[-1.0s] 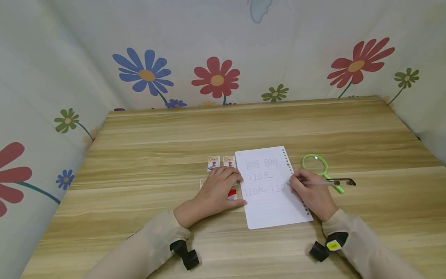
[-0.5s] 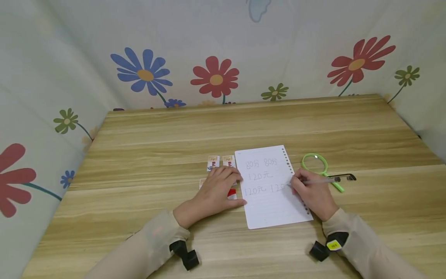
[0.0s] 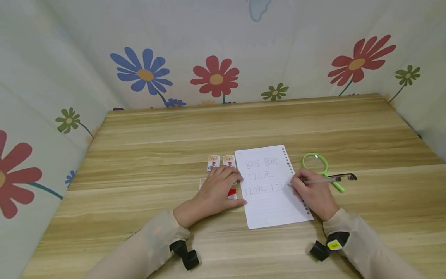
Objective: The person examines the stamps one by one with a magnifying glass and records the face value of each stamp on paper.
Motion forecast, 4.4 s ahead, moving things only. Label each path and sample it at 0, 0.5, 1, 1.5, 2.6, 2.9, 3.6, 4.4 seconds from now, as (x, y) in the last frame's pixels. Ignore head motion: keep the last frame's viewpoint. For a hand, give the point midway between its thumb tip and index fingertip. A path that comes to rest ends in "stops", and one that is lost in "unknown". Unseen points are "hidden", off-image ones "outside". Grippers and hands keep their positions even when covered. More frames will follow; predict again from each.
clear pen with black grip and cap: (322, 181) (325, 179) (325, 175) (333, 173) (327, 174) (325, 178) (301, 183) (314, 173)
right hand: (287, 180) (289, 178) (292, 180) (296, 170) (289, 163) (289, 163) (302, 162) (310, 150)

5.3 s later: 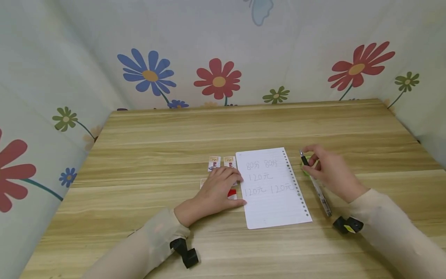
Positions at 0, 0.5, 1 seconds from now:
clear pen with black grip and cap: (316, 184) (313, 193) (312, 197)
right hand: (297, 160) (292, 169) (290, 172)

